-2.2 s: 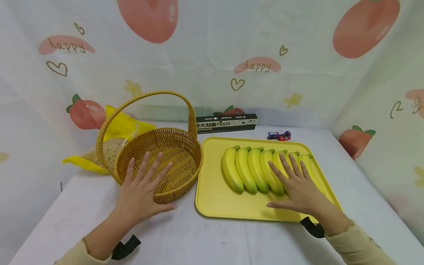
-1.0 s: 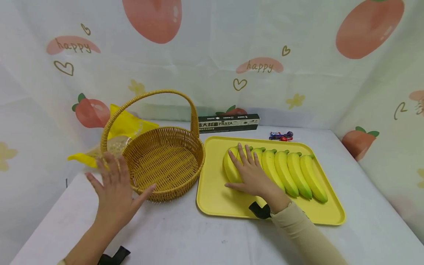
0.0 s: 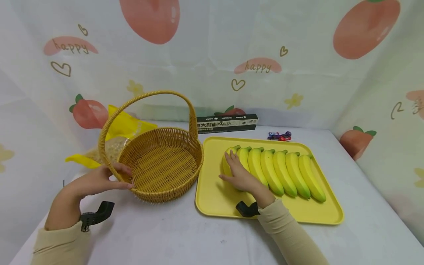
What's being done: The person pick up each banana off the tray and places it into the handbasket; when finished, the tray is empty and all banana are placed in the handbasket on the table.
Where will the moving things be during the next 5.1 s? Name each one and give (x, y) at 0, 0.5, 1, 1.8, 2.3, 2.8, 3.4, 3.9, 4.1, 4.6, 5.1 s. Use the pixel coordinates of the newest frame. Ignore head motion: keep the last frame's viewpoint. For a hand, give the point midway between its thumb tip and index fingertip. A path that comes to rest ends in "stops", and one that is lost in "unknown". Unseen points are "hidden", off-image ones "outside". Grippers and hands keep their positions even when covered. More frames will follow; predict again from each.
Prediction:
yellow banana: (228, 166) (226, 165) (218, 165) (218, 161) (211, 158) (178, 158) (151, 164) (140, 174) (138, 177) stops
right hand: (221, 164) (223, 166) (217, 169) (220, 166) (213, 164) (178, 163) (147, 165) (142, 180) (139, 185) (141, 182) (145, 171)

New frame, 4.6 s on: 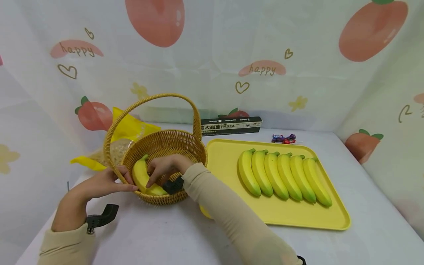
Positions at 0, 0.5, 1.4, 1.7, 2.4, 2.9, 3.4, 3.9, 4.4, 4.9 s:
yellow banana: (246, 173) (246, 173) (246, 173) (246, 173) (244, 170) (239, 170) (235, 171) (235, 171) (227, 163) (202, 159)
right hand: (144, 184) (149, 173) (208, 169) (222, 173) (236, 170) (237, 171) (235, 174) (235, 174) (229, 167) (207, 163)

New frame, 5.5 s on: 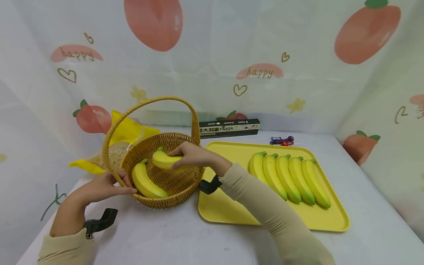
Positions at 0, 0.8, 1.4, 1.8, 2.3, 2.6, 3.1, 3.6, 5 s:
yellow banana: (164, 160) (156, 177) stops
yellow banana: (256, 166) (256, 166) (256, 166) (256, 166) (256, 166) (256, 166) (256, 166) (251, 167) (240, 170)
right hand: (165, 163) (154, 176) (157, 174) (165, 167) (197, 165) (215, 167) (242, 167) (246, 167) (244, 172)

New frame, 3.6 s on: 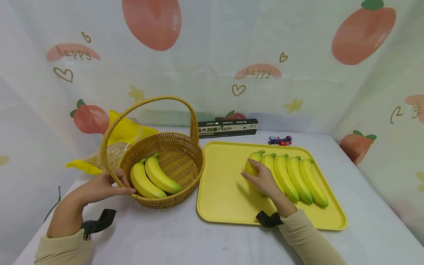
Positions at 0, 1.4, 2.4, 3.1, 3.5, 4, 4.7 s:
yellow banana: (252, 166) (241, 169) (241, 163) (228, 161) (217, 164) (192, 160) (174, 159)
right hand: (244, 167) (243, 172) (242, 166) (230, 166) (220, 169) (194, 164) (172, 162)

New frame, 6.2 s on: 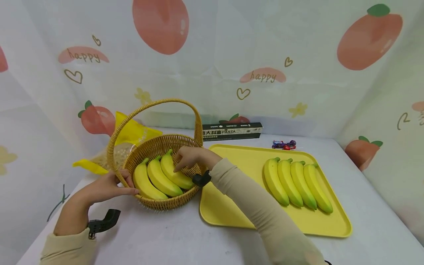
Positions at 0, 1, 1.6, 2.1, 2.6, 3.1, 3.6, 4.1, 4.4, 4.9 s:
yellow banana: (274, 182) (274, 182) (274, 182) (274, 182) (269, 180) (266, 177) (262, 177) (259, 177) (258, 177) (252, 174)
right hand: (174, 170) (216, 161) (251, 165) (265, 171) (264, 174) (265, 176) (261, 178) (259, 181) (259, 182) (253, 181)

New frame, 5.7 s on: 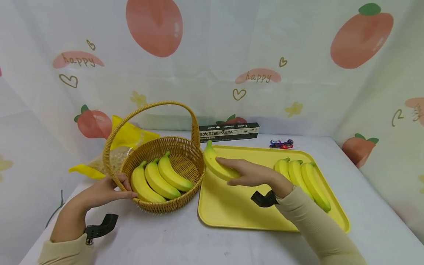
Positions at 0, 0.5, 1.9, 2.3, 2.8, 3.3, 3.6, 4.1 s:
yellow banana: (217, 165) (185, 165) (142, 176) (138, 185) stops
left hand: (128, 195) (128, 195) (129, 178) (131, 180) (134, 184) stops
right hand: (219, 172) (187, 170) (135, 178) (137, 181) (146, 180) (173, 176) (188, 178) (217, 181)

